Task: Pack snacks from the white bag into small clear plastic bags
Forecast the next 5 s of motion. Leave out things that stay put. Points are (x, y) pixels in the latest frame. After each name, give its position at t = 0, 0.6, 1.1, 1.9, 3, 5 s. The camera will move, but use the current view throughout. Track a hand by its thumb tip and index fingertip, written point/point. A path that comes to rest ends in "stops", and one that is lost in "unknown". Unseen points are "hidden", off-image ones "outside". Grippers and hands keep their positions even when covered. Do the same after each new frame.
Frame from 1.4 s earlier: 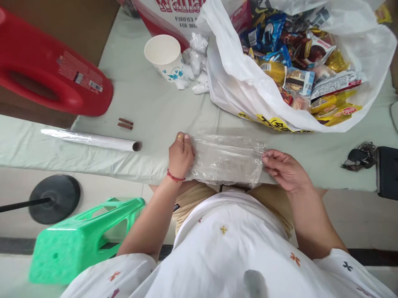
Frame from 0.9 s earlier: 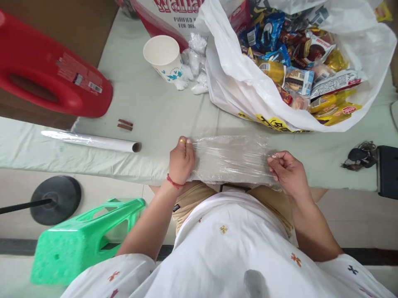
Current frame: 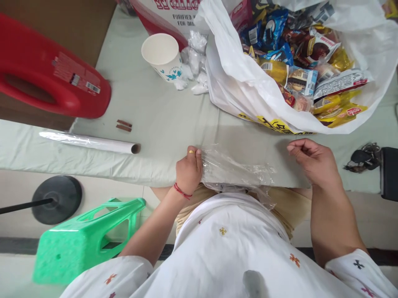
clear plastic wrap sheet: (236, 171) (240, 169) (240, 167) (232, 161) (228, 158) (244, 162)
left hand: (198, 151)/(199, 155) (197, 151)/(199, 154) (205, 150)/(202, 153) (207, 159)/(205, 159) (185, 168)/(179, 165) (218, 159)/(226, 154)
right hand: (287, 147)/(288, 149) (280, 148)/(282, 152) (270, 146)/(266, 141) (222, 113)/(218, 116) (220, 126)/(211, 113) unknown

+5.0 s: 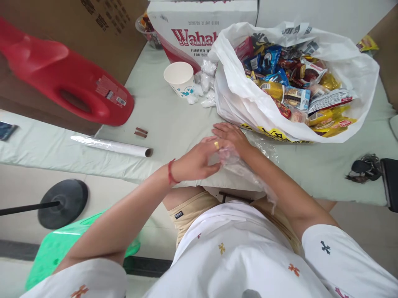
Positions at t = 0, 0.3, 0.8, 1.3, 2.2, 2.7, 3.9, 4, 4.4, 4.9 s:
clear plastic wrap sheet: (246, 166) (238, 175) (261, 180) (267, 168) (256, 165) (254, 166) (252, 165) (252, 166) (245, 164) (240, 165)
left hand: (223, 162)/(230, 158) (197, 183)/(201, 193) (228, 172)/(227, 182) (236, 154)/(234, 157) (231, 143)/(233, 147) (238, 160)/(236, 147) (238, 169)/(226, 146) (238, 167)/(226, 145) (232, 160)/(221, 142) (201, 158)/(195, 144)

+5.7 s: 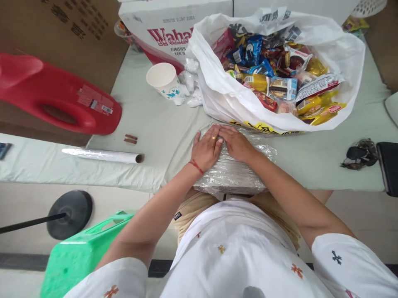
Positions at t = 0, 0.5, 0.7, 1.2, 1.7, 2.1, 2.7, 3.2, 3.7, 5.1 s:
small red snack bar: (267, 102) (267, 102) (267, 102) (267, 102) (267, 102) (260, 77) (311, 26) (235, 162) (232, 159) (229, 159)
left hand: (222, 139)/(221, 126) (221, 141)/(216, 127) (224, 148)/(219, 132) (225, 153)/(219, 136) (224, 151)/(218, 134) (223, 149)/(217, 134) (222, 149)/(218, 133) (219, 146)/(218, 133) stops
right hand: (223, 139)/(212, 132) (235, 178)/(227, 164) (254, 179)/(249, 163) (268, 144)/(265, 136) (311, 106)/(303, 108) (258, 83)/(271, 79) (300, 40)/(312, 51) (240, 165)/(240, 170) (229, 159)/(233, 166) (259, 89)/(259, 90)

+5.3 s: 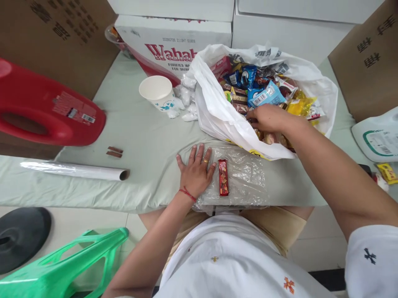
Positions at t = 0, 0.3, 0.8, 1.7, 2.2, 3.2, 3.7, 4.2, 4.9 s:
green-edged wafer packet: (237, 98) (237, 98) (237, 93) (218, 176) (223, 175) (218, 179) stops
brown snack bar: hidden hidden (251, 86) (234, 180) (236, 171) (230, 168) (229, 174) (233, 173) (231, 179)

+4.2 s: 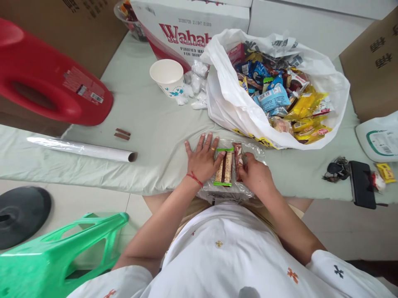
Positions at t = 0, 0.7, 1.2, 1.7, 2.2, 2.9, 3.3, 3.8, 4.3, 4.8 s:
clear plastic wrap sheet: (231, 171) (231, 171) (231, 171) (231, 171) (231, 171) (231, 171) (232, 168) (239, 171) (246, 171) (245, 173)
long bright red snack bar: hidden hidden hidden hidden (250, 171) (235, 164) (240, 166) stops
left hand: (221, 152)/(219, 138) (222, 152)/(219, 138) (221, 153)/(219, 138) (221, 152)/(219, 138) (223, 152)/(219, 138) (218, 149)/(218, 136) (206, 146)/(198, 144) (228, 146)/(219, 146) (235, 150)/(233, 151) (232, 160)/(234, 155)
right hand: (241, 166)/(242, 157) (239, 176)/(240, 165) (255, 76)/(257, 88) unknown

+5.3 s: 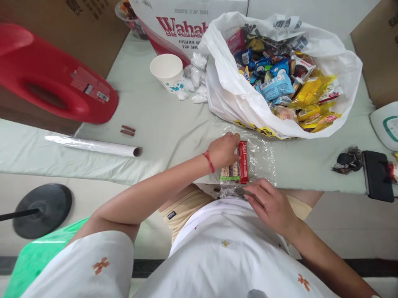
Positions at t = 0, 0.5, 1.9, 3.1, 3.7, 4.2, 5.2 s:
clear plastic wrap sheet: (247, 164) (248, 165) (237, 165) (235, 158) (230, 153) (228, 154) (227, 161)
green-edged wafer packet: (231, 167) (231, 167) (231, 167) (231, 167) (226, 160) (225, 161) (224, 172)
long bright red snack bar: (244, 161) (244, 161) (244, 161) (244, 161) (242, 150) stops
left hand: (236, 156)/(237, 146) (236, 157)/(237, 148) (240, 164)/(245, 157) (233, 139)/(231, 143) (225, 120)/(223, 128) (233, 127)/(226, 130) (230, 150)/(224, 159)
right hand: (245, 196)/(239, 192) (241, 204)/(238, 208) (247, 179)/(254, 191) (228, 186)/(229, 186) (230, 185)/(229, 184) (231, 186)/(229, 187) (226, 184)/(228, 186)

